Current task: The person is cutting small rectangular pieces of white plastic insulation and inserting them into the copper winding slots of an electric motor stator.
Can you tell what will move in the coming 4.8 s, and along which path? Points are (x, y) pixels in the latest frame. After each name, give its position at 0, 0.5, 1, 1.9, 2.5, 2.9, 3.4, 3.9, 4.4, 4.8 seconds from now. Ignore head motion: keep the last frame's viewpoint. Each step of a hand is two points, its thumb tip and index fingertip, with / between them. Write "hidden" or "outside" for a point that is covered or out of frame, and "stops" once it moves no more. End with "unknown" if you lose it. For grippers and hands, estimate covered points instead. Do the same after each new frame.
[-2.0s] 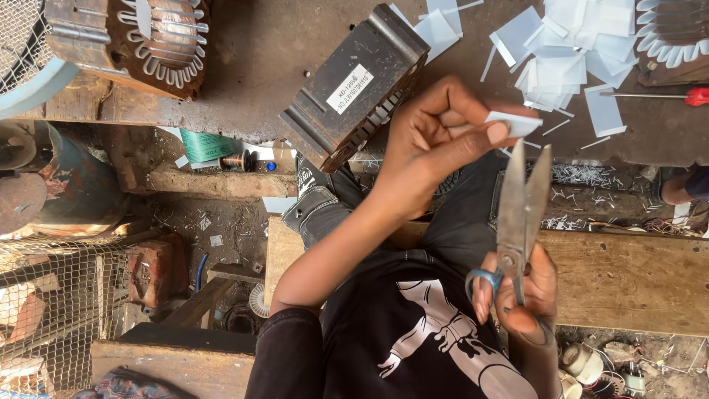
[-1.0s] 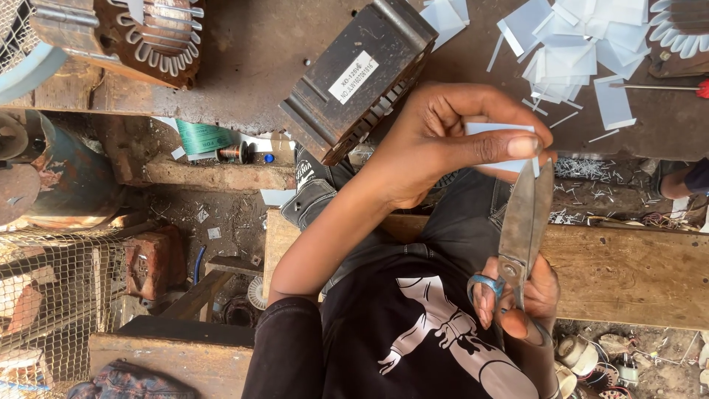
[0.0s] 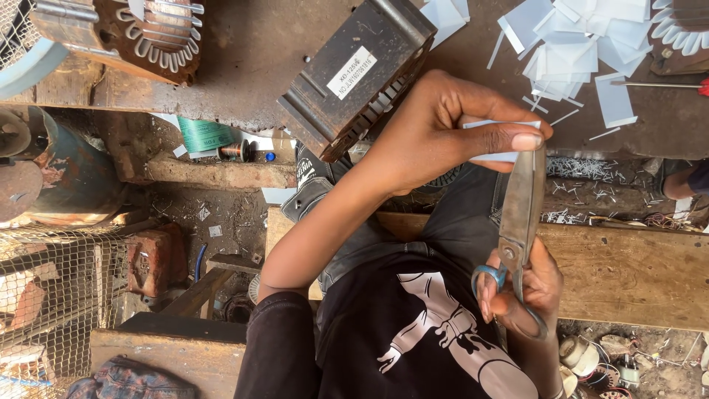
large metal scissors with blue handle: (515, 237) (519, 225) (515, 214) (500, 212) (502, 205) (552, 181) (636, 50) stops
dark motor stator with labels: (356, 75) (356, 75) (356, 75) (356, 75) (356, 75) (356, 75) (356, 75) (356, 75) (356, 75) (365, 64)
white plastic insulation piece: (502, 141) (505, 141) (517, 114) (516, 130) (519, 124) (502, 137) (513, 174) (484, 195) (464, 190) (472, 174)
left hand: (526, 139)/(539, 128) (522, 135)/(541, 120) (500, 121)/(504, 112) (506, 130)/(505, 130) (509, 128)/(506, 127) (501, 134)/(503, 100) (482, 188)/(496, 191) (458, 190)/(471, 174) (442, 213)/(432, 190) (295, 122)/(326, 123)
right hand: (497, 304)/(522, 234) (492, 283)/(524, 218) (488, 285)/(540, 213) (477, 286)/(533, 209) (469, 266)/(528, 201) (525, 219)/(546, 190) (600, 171)/(605, 139) (515, 192)/(513, 183) (474, 203)/(486, 185) (472, 190)/(497, 168)

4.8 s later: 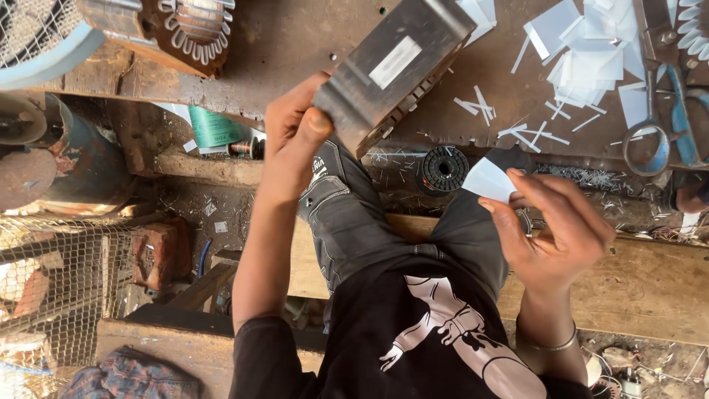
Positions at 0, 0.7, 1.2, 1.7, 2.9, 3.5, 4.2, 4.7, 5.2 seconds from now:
large metal scissors with blue handle: (662, 64) (662, 64) (662, 64) (662, 64) (700, 106) (574, 210) (512, 209) (513, 211) (512, 204)
dark motor stator with labels: (393, 69) (390, 72) (387, 74) (406, 65) (417, 60) stops
white plastic insulation piece: (489, 181) (426, 109) (422, 110) hidden hidden hidden hidden hidden hidden
white plastic insulation piece: hidden hidden hidden hidden (500, 105) (513, 135) (517, 129) (528, 130) (518, 125)
left hand: (321, 122)/(348, 124) (386, 31)/outside (381, 38)/(385, 7) (352, 54)/(362, 94) (495, 126)/(483, 76) (494, 139)/(487, 120) (509, 144)/(504, 149) (518, 143)/(512, 148) (513, 138)/(510, 140)
right hand: (488, 196)/(514, 176) (443, 105)/(450, 111) (443, 99)/(461, 105) (510, 87)/(492, 77) (669, 186)/(684, 166) (529, 264)/(586, 211) (495, 291)/(530, 191) (489, 277)/(531, 190) (473, 251)/(529, 197)

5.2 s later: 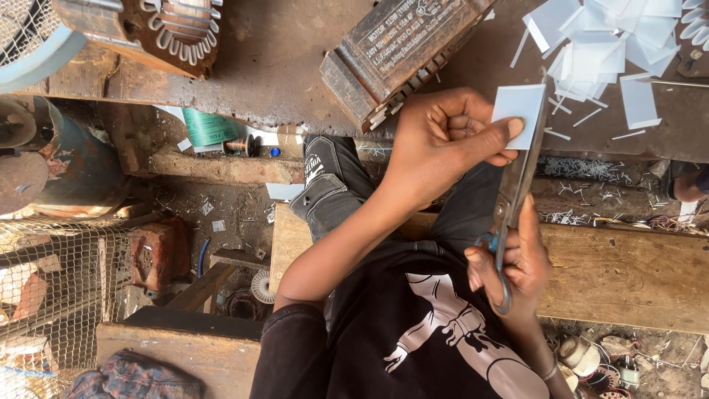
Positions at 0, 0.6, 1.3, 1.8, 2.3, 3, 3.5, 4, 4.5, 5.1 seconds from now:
large metal scissors with blue handle: (512, 197) (674, 54) (664, 54) stops
dark motor stator with labels: (403, 51) (403, 51) (403, 51) (403, 51) (415, 48) (407, 45) (418, 44) (417, 38) (418, 39) (378, 58)
white plastic insulation piece: (517, 115) (509, 170) (497, 195) (467, 108) (437, 93) (428, 83) (440, 97) hidden hidden hidden
left hand: (512, 129)/(509, 132) (497, 174)/(505, 164) (481, 224)/(489, 198) (356, 172)/(344, 165) (373, 8)/(385, 12) (362, 6)/(376, 3) (378, 7)/(391, 12) (381, 8)/(393, 11) (323, 5)/(375, 29) (260, 54)/(312, 99)
right hand: (473, 246)/(529, 190) (679, 126)/(657, 109) (524, 198)/(528, 188) (482, 113)/(490, 106) (466, 95)/(460, 94) (441, 88)/(446, 82) (427, 114)/(458, 96) (446, 61)/(462, 67) (515, 21)/outside (503, 79)/(457, 67)

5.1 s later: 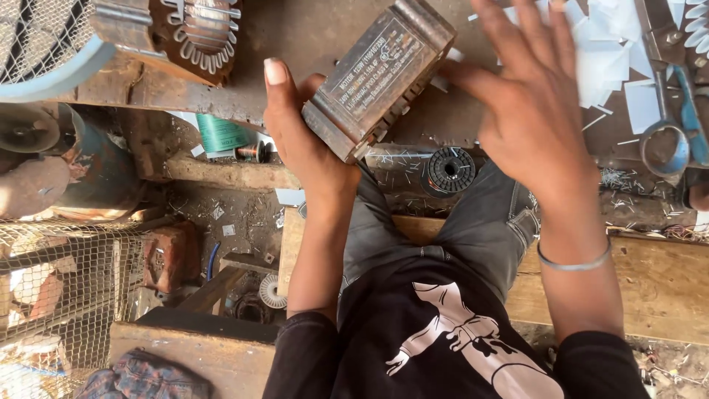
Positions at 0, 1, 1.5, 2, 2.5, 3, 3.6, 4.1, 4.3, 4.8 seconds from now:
large metal scissors with blue handle: (665, 61) (605, 167) (581, 211) (525, 205) (518, 200) (514, 198) (625, 135) (668, 58) stops
dark motor stator with labels: (379, 78) (389, 63) stops
white plastic insulation piece: hidden (496, 115) (502, 140) (507, 114) (517, 125) (519, 124) (501, 148) (529, 204) (527, 204) (493, 190)
left hand: (269, 74)/(317, 114) (470, 121)/(477, 72) (494, 152)/(485, 110) (499, 132)/(498, 128) (512, 141)/(508, 148) (513, 137)/(508, 143) (509, 157)/(507, 140) (505, 203)/(519, 207) (505, 218)/(528, 212) (480, 201)/(488, 192)

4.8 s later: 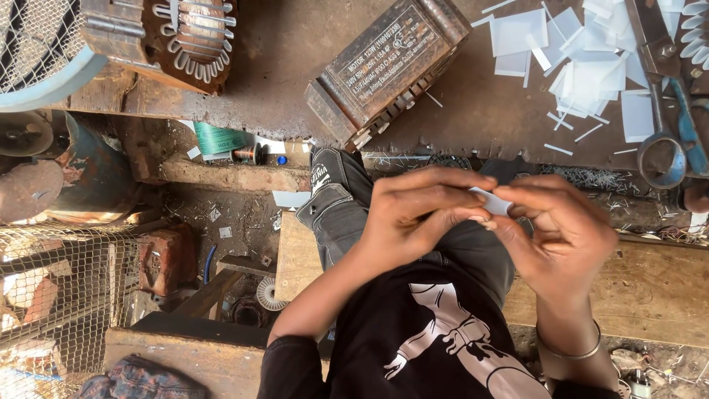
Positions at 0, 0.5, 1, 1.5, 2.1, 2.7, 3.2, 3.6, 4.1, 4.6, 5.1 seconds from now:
large metal scissors with blue handle: (665, 73) (665, 73) (665, 73) (665, 73) (665, 73) (659, 79) (682, 116) (553, 218) (542, 223) (531, 248) (531, 239)
dark motor stator with labels: (387, 69) (392, 64) (397, 90) (385, 94) (429, 65) (418, 63) (389, 67) stops
white plastic insulation piece: (491, 202) (504, 168) (424, 138) (419, 138) hidden hidden hidden hidden hidden hidden hidden
white plastic insulation piece: (518, 32) (518, 32) (518, 32) (518, 32) (518, 32) (518, 32) (518, 32) (518, 32) (528, 79) (539, 138) (522, 147)
left hand: (478, 213)/(485, 204) (333, 111)/(343, 102) (389, 57)/(363, 91) (374, 56)/(387, 33) (455, 22)/outside (442, 143)/(348, 54) (403, 121)/(351, 57) (495, 133)/(533, 92) (578, 36)/(576, 14) (555, 134)/(572, 124) (552, 146)/(570, 137)
right hand: (491, 217)/(506, 183) (507, 178)/(527, 158) (434, 140)/(447, 131) (413, 142)/(431, 132) (424, 119)/(449, 130) (676, 165)/(676, 141) (696, 156)/outside (506, 280)/(503, 244) (506, 275)/(497, 229) (520, 314)/(534, 232) (498, 303)/(543, 238)

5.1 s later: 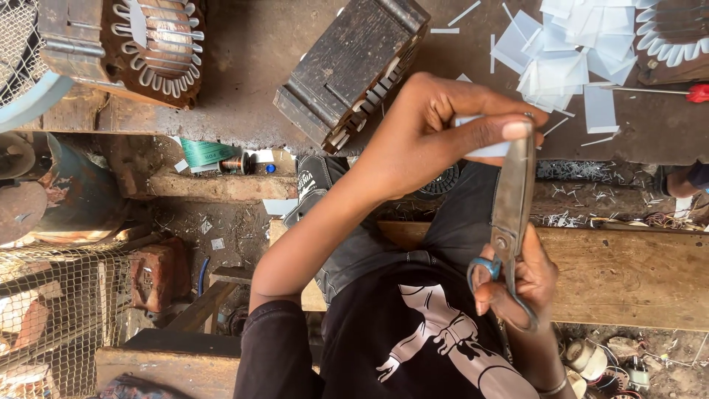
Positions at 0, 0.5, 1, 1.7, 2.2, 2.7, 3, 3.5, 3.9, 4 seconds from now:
large metal scissors with blue handle: (507, 227) (512, 243) (514, 239) (522, 232) (490, 240) (496, 225) (501, 196) (484, 204) stops
white plastic insulation piece: (487, 135) (500, 128) (502, 136) (496, 132) (470, 139) (474, 140) (455, 110) (479, 116) (487, 124) (490, 123)
left hand: (520, 134)/(537, 124) (519, 132)/(536, 117) (526, 136)/(548, 122) (496, 126)/(494, 83) (488, 136)/(506, 118) (500, 134)/(520, 123) (471, 111)/(480, 96) (470, 117)/(471, 123) (476, 124)/(475, 132) (477, 124)/(477, 133)
right hand: (483, 293)/(523, 226) (532, 269)/(505, 257) (501, 305)/(511, 236) (505, 293)/(539, 238) (494, 311)/(492, 230) (478, 292)/(514, 222) (474, 256)/(526, 206) (474, 285)/(498, 186) (472, 282)/(504, 187) (471, 282)/(505, 186)

